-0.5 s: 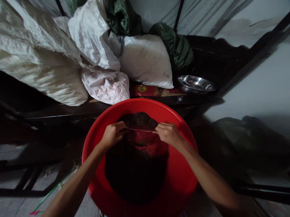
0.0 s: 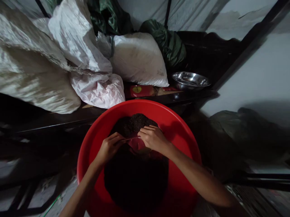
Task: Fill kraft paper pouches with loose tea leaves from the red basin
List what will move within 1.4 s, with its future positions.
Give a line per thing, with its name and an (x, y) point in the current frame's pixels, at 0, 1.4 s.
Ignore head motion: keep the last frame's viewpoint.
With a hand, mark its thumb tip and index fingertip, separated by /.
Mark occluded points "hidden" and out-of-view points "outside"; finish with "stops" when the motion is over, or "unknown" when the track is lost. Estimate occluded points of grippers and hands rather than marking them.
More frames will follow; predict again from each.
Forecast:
left hand: (125, 140)/(126, 140) (119, 148)/(125, 148)
right hand: (140, 136)/(139, 139) (136, 143)/(138, 145)

